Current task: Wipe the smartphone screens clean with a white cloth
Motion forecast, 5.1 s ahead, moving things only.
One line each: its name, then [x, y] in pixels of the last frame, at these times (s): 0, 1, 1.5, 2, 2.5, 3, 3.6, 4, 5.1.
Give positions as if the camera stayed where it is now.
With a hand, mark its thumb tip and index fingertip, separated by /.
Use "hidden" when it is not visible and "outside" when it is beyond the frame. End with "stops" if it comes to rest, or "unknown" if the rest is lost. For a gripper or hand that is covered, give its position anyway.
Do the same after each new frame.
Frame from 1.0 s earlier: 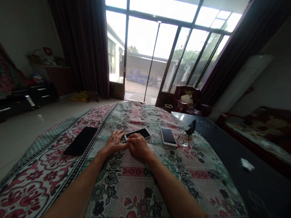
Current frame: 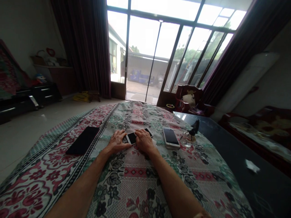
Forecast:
white cloth: hidden [158, 142] [154, 143] [159, 143] [159, 144] [160, 146] [161, 148] [162, 149] [158, 142]
right hand: [137, 136]/[133, 134] [143, 134]/[140, 131] [136, 137]/[132, 133] [145, 133]/[142, 130] [145, 134]/[143, 132] [145, 136]/[143, 133] [146, 138]/[143, 136] [146, 139]/[144, 136] [142, 137]/[139, 135]

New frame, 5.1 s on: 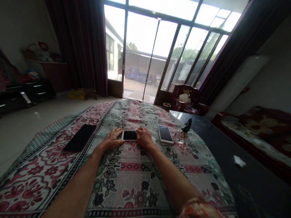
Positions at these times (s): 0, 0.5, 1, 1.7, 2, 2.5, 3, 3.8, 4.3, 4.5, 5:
white cloth: [153, 139] [140, 137] [148, 139] [146, 140] [144, 140] [130, 135] [125, 136] [134, 135] [131, 135] [141, 131] [134, 137]
right hand: [138, 134]/[135, 133] [140, 145]/[134, 139] [133, 136]/[129, 132] [129, 137]/[126, 135] [127, 137]/[124, 136] [129, 142]/[124, 139] [127, 141]/[122, 139] [134, 140]/[130, 135] [134, 139]/[130, 135] [142, 136]/[139, 131] [134, 143]/[132, 138]

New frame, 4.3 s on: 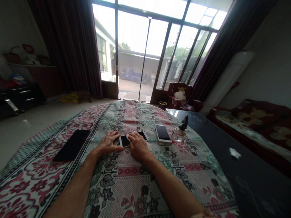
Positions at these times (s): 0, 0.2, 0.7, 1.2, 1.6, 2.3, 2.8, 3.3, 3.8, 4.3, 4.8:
white smartphone with black screen: [133, 138] [131, 139] [127, 141] [125, 140] [121, 140] [124, 139] [124, 140] [125, 134] [127, 133] [130, 134] [127, 131]
white cloth: [128, 137] [138, 133] [131, 139] [138, 136] hidden hidden [135, 139] [140, 142] [139, 141] [140, 139] [134, 144]
left hand: [122, 148]/[121, 136] [121, 148]/[121, 136] [115, 148]/[118, 135] [119, 147]/[122, 136] [116, 146]/[117, 134] [125, 146]/[126, 138] [125, 146]/[128, 137] [125, 140]/[125, 130] [126, 138]/[128, 130] [130, 138]/[132, 130] [128, 135]/[129, 128]
right hand: [131, 142]/[126, 138] [139, 137]/[136, 132] [132, 145]/[129, 140] [141, 138]/[137, 137] [141, 139]/[138, 141] [135, 141]/[132, 143] [138, 140]/[134, 140] [139, 131]/[136, 130] [136, 129]/[134, 128] [139, 127]/[137, 126] [134, 129]/[132, 128]

